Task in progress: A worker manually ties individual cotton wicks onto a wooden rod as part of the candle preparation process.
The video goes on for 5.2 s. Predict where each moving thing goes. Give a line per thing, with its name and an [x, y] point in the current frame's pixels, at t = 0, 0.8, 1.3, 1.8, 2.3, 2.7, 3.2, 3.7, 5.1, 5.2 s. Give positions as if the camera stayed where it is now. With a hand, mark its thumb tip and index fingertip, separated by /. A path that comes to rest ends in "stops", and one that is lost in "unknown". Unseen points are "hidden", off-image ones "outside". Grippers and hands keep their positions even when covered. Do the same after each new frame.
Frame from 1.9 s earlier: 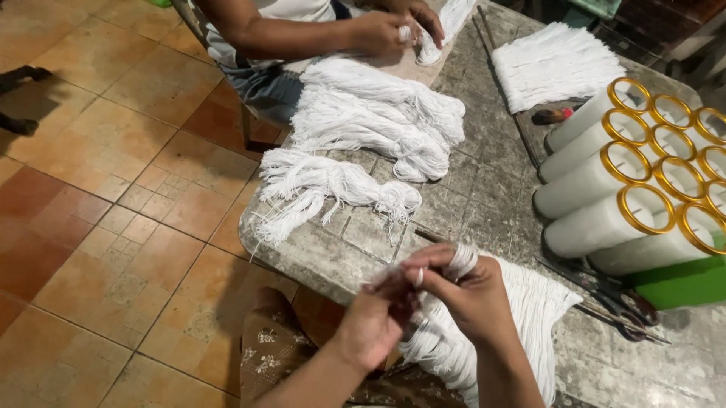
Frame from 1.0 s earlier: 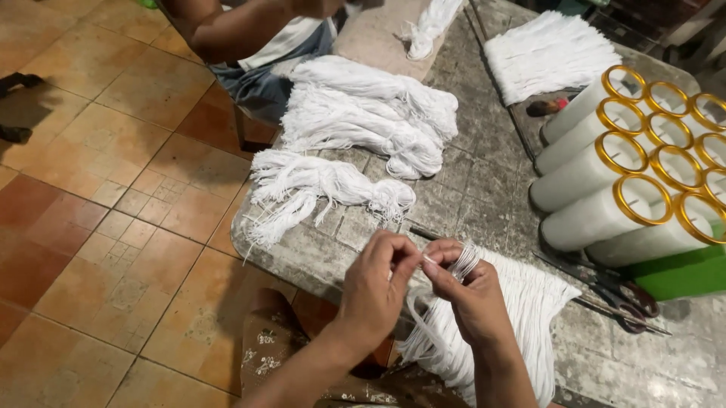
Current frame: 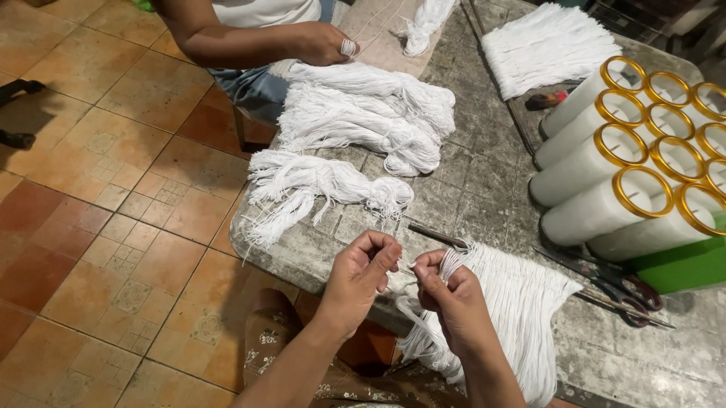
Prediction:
bunch of looped white wicks: [450, 264] [444, 254] [426, 265] [446, 267] [438, 268] [425, 228] [408, 221] [466, 308] [521, 245] [519, 244]
single white cotton wick: hidden hidden hidden hidden hidden hidden [377, 221] [405, 262] [405, 250] [403, 250]
left hand: [397, 248]/[396, 255] [400, 263]/[410, 248] [399, 261]/[406, 249] [410, 286]/[413, 295] [378, 247]/[391, 243] [370, 216]/[375, 210] [359, 211]/[369, 201] [368, 218]/[380, 207] [326, 233]/[329, 226] [334, 238]/[335, 233]
right hand: [418, 270]/[427, 286] [411, 262]/[411, 264] [408, 279]/[411, 285] [483, 237]/[440, 211] [547, 236]/[546, 259] [393, 239]/[396, 229] [383, 229]/[389, 228] [435, 337]/[442, 336] [491, 249]/[491, 245] [489, 249]/[489, 244]

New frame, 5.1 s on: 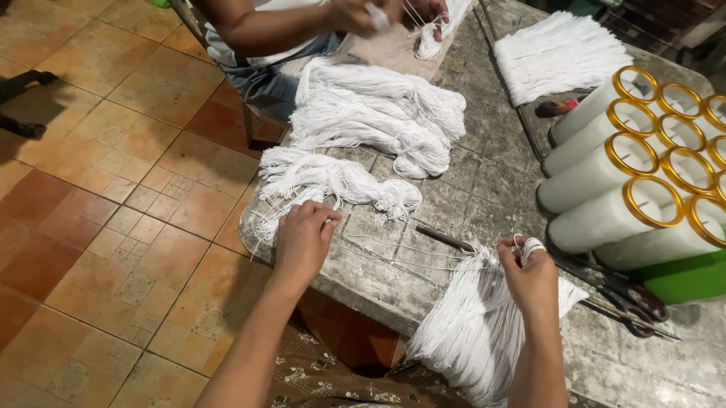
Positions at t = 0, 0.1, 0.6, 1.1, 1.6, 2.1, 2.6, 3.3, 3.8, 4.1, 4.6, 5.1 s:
bunch of looped white wicks: [530, 249] [528, 248] [513, 247] [435, 263] [568, 246] [581, 260] [468, 256] [482, 263] [481, 263] [475, 268] [461, 263] [466, 268]
single white cotton wick: [414, 250] [411, 250] [406, 249] [404, 260] [445, 229] [286, 225] [419, 247] [400, 265] [443, 266] [435, 264] [435, 263] [422, 264]
left hand: [336, 230]/[339, 224] [343, 236]/[344, 231] [344, 252]/[338, 252] [399, 266]/[398, 259] [345, 239]/[361, 241] [317, 213]/[323, 206] [411, 253]/[417, 237] [416, 263]/[422, 251] [436, 290]/[432, 278] [428, 259]/[425, 258] [428, 267]/[429, 260] [411, 245]/[408, 256]
right hand: [500, 252]/[500, 248] [497, 252]/[498, 248] [473, 254]/[484, 245] [397, 273]/[402, 271] [533, 219]/[535, 226] [573, 233]/[566, 240] [420, 258]/[420, 251] [432, 270]/[431, 262] [438, 260]/[441, 257] [436, 273]/[439, 272] [440, 263]/[438, 292] [437, 265]/[430, 272]

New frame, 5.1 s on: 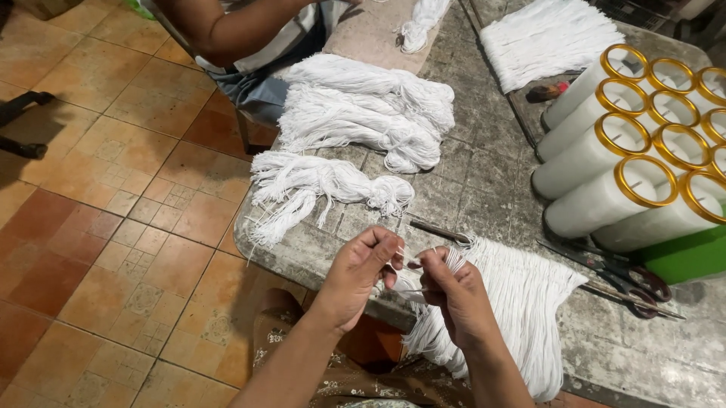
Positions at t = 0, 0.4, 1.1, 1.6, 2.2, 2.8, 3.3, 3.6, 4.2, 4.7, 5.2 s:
wooden rod hung with white wicks: [516, 280] [516, 280] [516, 280] [516, 280] [516, 280] [535, 277] [492, 275] [416, 264] [404, 271] [415, 276] [462, 276]
bunch of looped white wicks: [456, 261] [460, 266] [454, 255] [450, 265] [449, 286] outside [582, 355] [520, 315] [515, 305] [513, 297] [509, 305]
left hand: [397, 242]/[395, 253] [400, 245]/[397, 255] [406, 264]/[413, 259] [430, 285]/[432, 286] [385, 277]/[389, 294] [468, 246]/[479, 225] [387, 259]/[380, 241] [308, 264]/[296, 249] [299, 263]/[284, 259] [327, 266]/[313, 251] [373, 258]/[355, 244]
right hand: [426, 260]/[420, 267] [422, 261]/[418, 258] [415, 273]/[408, 246] [485, 240]/[439, 214] [511, 302]/[505, 310] outside [605, 335]/[589, 325] [585, 272]/[569, 281] [583, 259]/[562, 258] [582, 255]/[538, 254] [503, 300]/[502, 292]

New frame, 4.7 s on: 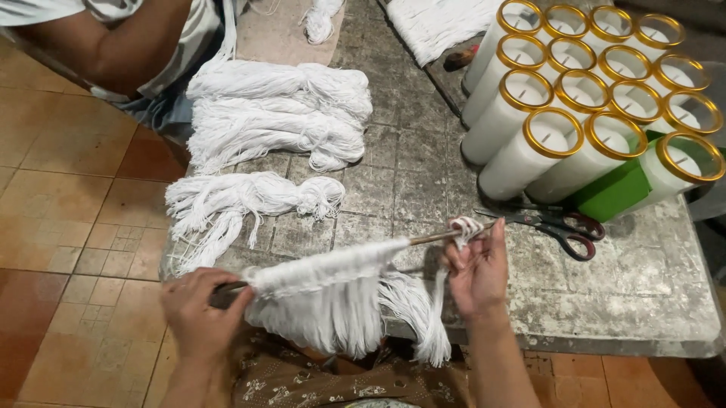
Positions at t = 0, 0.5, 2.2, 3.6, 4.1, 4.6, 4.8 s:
wooden rod hung with white wicks: [338, 281] [362, 277] [380, 266] stops
small knotted bundle of white wicks: [250, 196] [250, 196] [239, 221] [240, 226] [235, 214] [242, 221] [242, 221]
single white cotton wick: hidden hidden hidden [336, 240] [382, 340] [447, 376] [337, 307]
left hand: [255, 288]/[235, 276] [282, 275]/[259, 265] [282, 238]/[282, 218] [285, 245]/[289, 223] [284, 226]/[282, 197] [321, 264]/[339, 226] [305, 268]/[347, 225]
right hand: [498, 221]/[457, 229] [440, 279]/[439, 272] [357, 385]/[360, 377] [344, 243]/[349, 245] [400, 355]/[408, 361] [490, 318]/[492, 336] [349, 311]/[354, 313]

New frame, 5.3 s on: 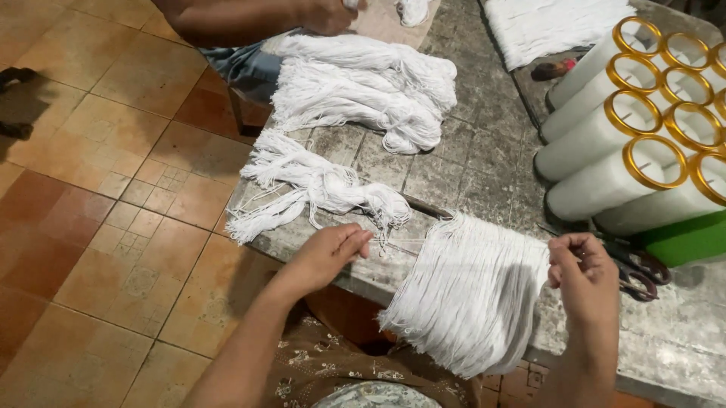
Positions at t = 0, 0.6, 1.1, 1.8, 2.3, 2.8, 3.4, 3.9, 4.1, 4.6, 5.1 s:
single white cotton wick: [420, 241] [382, 238] [376, 238] [353, 249] [421, 243] [395, 248] [373, 269] [427, 256] [425, 255] [426, 257] [406, 256]
left hand: [367, 236]/[364, 260] [359, 241]/[357, 236] [348, 238]/[343, 240] [347, 249]/[345, 246] [374, 254]/[391, 260] [379, 254]/[389, 240] [405, 269]/[408, 254] [434, 297]/[428, 287] [418, 259]/[414, 257] [420, 262]/[417, 252] [400, 245]/[399, 253]
right hand: [552, 242]/[553, 250] [393, 241]/[396, 235] [397, 240]/[403, 239] [360, 261]/[358, 254] [455, 218]/[457, 213] [394, 256]/[391, 236] [419, 273]/[422, 269] [428, 254]/[429, 246] [428, 263]/[427, 255] [433, 249]/[423, 253] [420, 252]/[416, 268]

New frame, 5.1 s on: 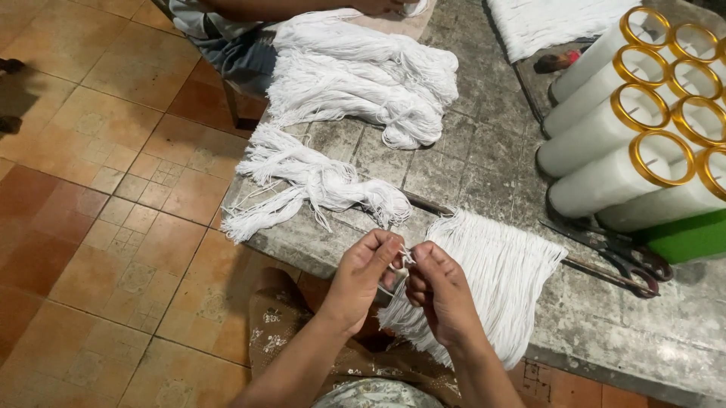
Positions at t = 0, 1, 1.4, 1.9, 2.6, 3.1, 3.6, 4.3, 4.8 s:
single white cotton wick: [406, 255] [406, 259] [416, 270] [440, 270] [422, 237] [501, 304] [542, 227] [385, 231] [392, 244]
single white cotton wick: hidden hidden hidden hidden [384, 232] [437, 295] [421, 232] [356, 231] [360, 239]
left hand: [400, 244]/[399, 252] [403, 264]/[402, 270] [401, 278]/[398, 287] [430, 300]/[434, 317] [376, 226]/[382, 220] [390, 213]/[407, 205] [342, 241]/[357, 225] [344, 244]/[340, 243] [353, 237]/[351, 234]
right hand: [420, 250]/[416, 267] [404, 263]/[408, 266] [419, 271]/[418, 267] [475, 241]/[431, 218] [385, 254]/[398, 254] [474, 330]/[476, 340] [521, 221]/[528, 221] [369, 248]/[371, 225] [375, 250]/[374, 248]

